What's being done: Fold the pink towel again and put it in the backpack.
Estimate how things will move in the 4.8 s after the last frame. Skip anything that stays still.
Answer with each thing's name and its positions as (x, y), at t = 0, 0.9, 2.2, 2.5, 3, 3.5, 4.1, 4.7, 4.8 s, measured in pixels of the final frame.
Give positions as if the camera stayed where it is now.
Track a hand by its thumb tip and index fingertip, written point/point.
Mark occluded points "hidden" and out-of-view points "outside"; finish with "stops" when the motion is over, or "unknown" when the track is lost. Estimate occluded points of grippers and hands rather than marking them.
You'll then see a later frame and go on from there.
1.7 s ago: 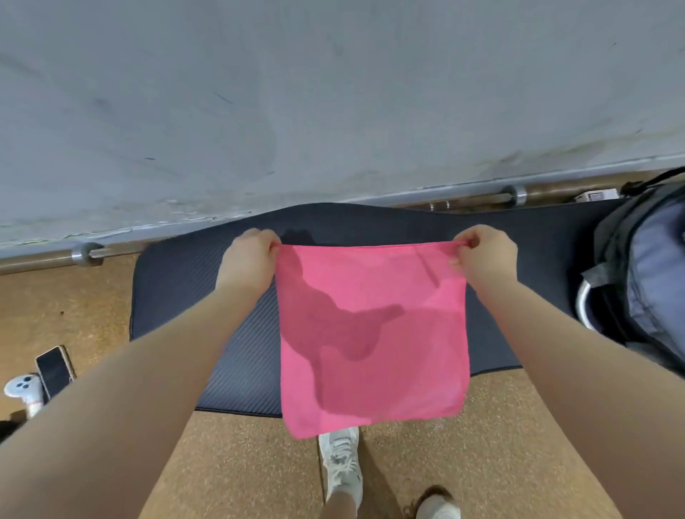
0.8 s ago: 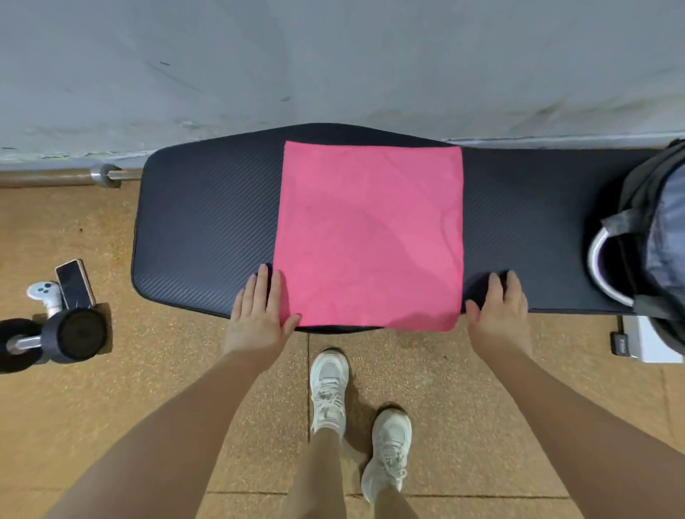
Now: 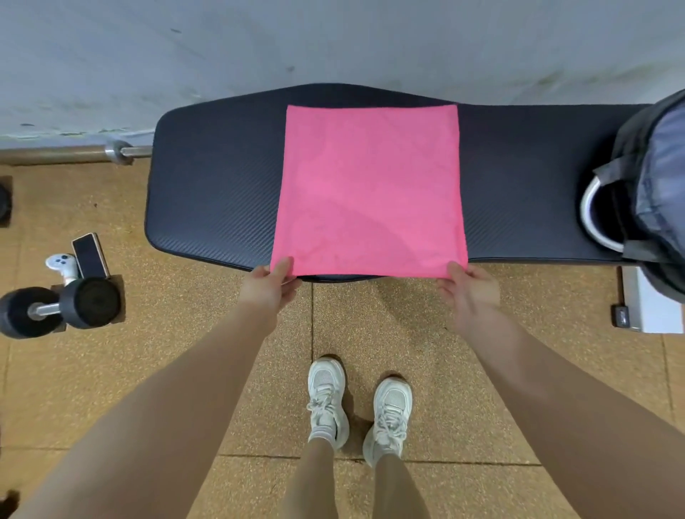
pink towel: (371, 193) (368, 172) (368, 176) (368, 174) (361, 175) (337, 174) (345, 166) (365, 169) (367, 171)
left hand: (292, 259)/(285, 267) (276, 147)/(278, 154) (355, 184)/(330, 136) (394, 165)/(392, 131) (405, 208)/(395, 151) (284, 175)/(266, 159) (313, 154)/(303, 154) (374, 189)/(368, 172) (383, 191)/(379, 162)
right hand: (446, 266)/(450, 264) (452, 136)/(449, 147) (429, 174)/(452, 141) (444, 175)/(468, 163) (431, 179)/(440, 173) (349, 167)/(353, 142) (355, 198)/(351, 164) (380, 164)/(397, 150) (384, 172)/(401, 163)

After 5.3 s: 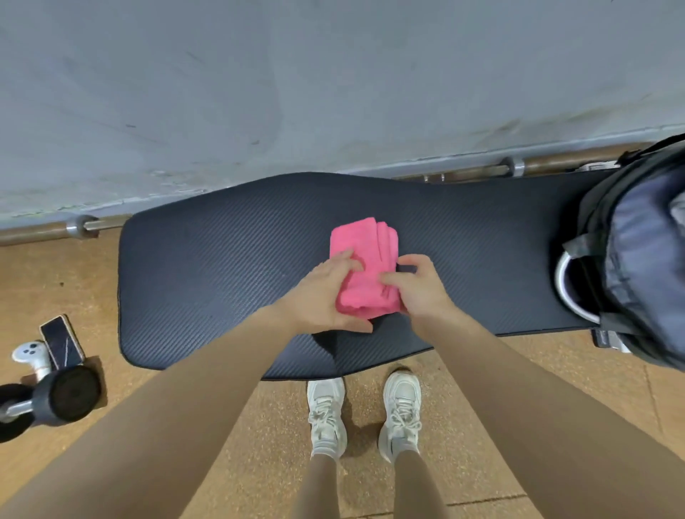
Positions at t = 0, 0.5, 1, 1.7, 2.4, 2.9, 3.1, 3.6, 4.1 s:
pink towel: (365, 269) (602, 321) outside outside outside outside outside outside outside
gray backpack: (634, 251) (634, 251) (634, 251) (634, 244) (631, 246) (646, 246) (656, 248) (676, 249) outside
left hand: (372, 331)/(365, 261) (660, 374)/(641, 318) outside outside outside outside outside outside unknown
right hand: (379, 276)/(393, 258) (602, 316)/(578, 333) outside outside outside outside outside outside unknown

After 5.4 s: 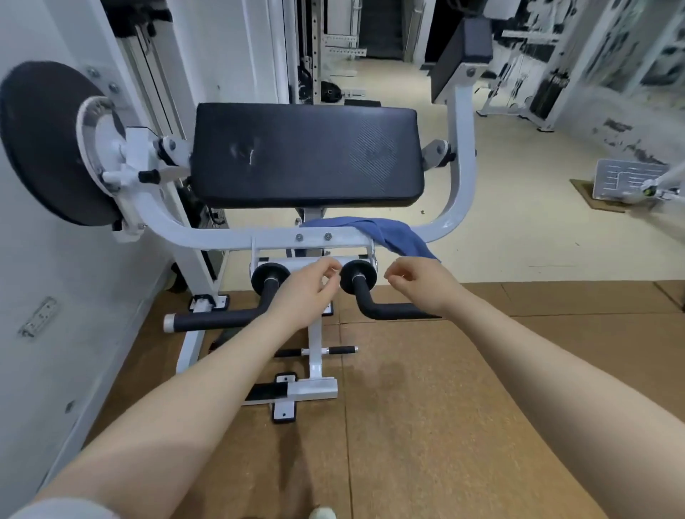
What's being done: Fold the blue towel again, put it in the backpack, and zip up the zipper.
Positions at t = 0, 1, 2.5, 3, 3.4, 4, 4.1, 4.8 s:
blue towel: (380, 232) (367, 224) hidden hidden hidden hidden hidden hidden
left hand: (339, 271)/(341, 259) (310, 218)/(299, 210) unknown
right hand: (392, 272)/(385, 278) (333, 199)/(332, 203) unknown

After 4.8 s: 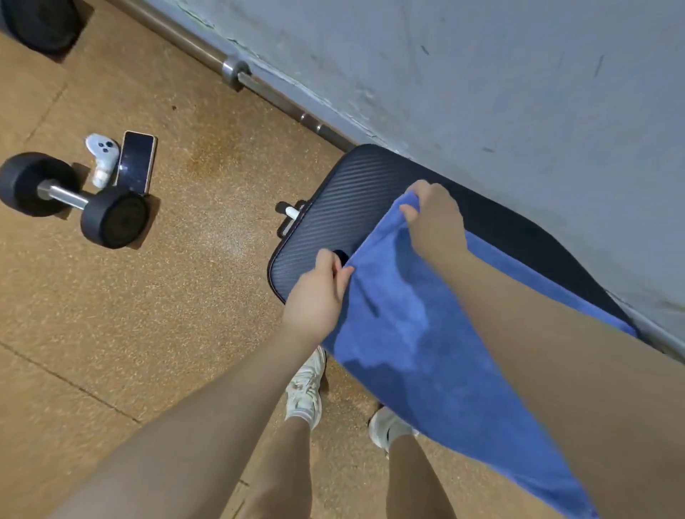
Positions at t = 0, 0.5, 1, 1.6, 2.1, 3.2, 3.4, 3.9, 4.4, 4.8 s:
blue towel: (433, 353) (435, 305) (450, 308) (484, 322) (427, 330) (532, 380) (564, 395) (575, 395) (559, 395) (560, 394)
left hand: (349, 262)/(335, 271) (375, 305)/(382, 286) (522, 413)/(535, 352) (529, 383)/(529, 342) (290, 273)/(279, 243) (458, 348)/(450, 354) (559, 439)/(548, 451) (651, 500)/(624, 507) (574, 293)/(571, 277) (548, 280)/(531, 267)
right hand: (410, 204)/(409, 199) (505, 295)/(494, 287) (551, 422)/(568, 416) (640, 369)/(634, 345) (369, 218)/(350, 196) (573, 264)/(552, 265) (650, 338)/(612, 314) outside outside/(676, 366) outside/(684, 367)

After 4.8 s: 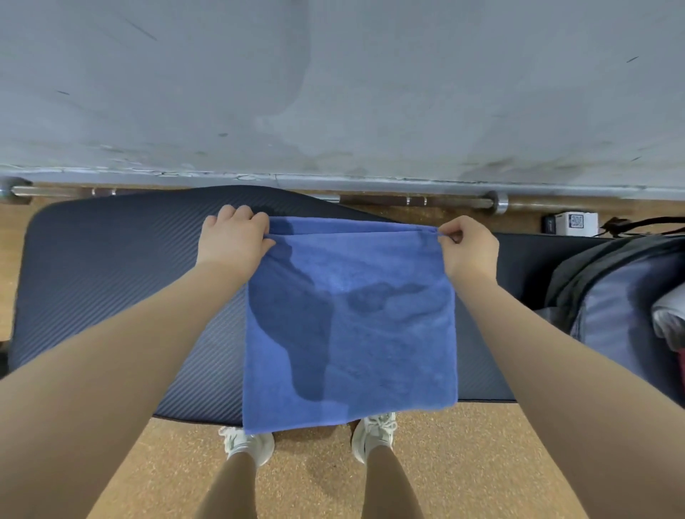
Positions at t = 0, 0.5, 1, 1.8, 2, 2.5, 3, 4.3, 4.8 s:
blue towel: (351, 321) (328, 341) outside (311, 348) (313, 342) (313, 342) (318, 330) (315, 344) (323, 320)
left hand: (268, 231)/(256, 226) (163, 257)/(118, 261) outside (192, 257)/(198, 226) (261, 324)/(258, 280) (228, 418)/(203, 377) (216, 420)/(214, 412) (203, 300)/(206, 318) (235, 260)/(227, 240)
right hand: (449, 236)/(438, 232) (564, 283)/(565, 272) outside (426, 283)/(430, 260) (335, 319)/(348, 283) (407, 423)/(418, 399) (381, 416)/(387, 405) (424, 334)/(434, 371) (431, 295)/(437, 284)

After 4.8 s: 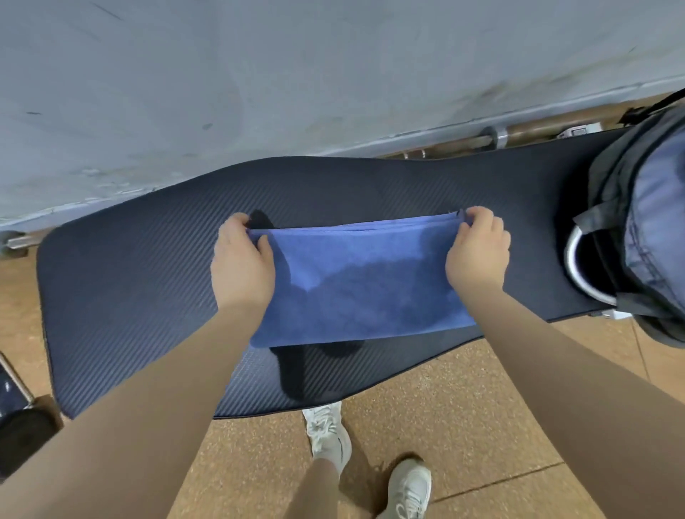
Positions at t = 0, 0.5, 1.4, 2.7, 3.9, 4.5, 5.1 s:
blue towel: (362, 281) (365, 280) (360, 285) (379, 277) outside outside (678, 237)
gray backpack: (640, 219) (640, 219) (640, 219) (640, 219) (640, 219) (640, 219) outside
left hand: (259, 237)/(245, 220) (359, 309)/(315, 243) (376, 282)/(334, 245) (413, 291)/(397, 269) outside outside outside
right hand: (470, 224)/(471, 214) (425, 262)/(437, 223) (433, 278)/(434, 250) (425, 252)/(413, 256) outside outside outside

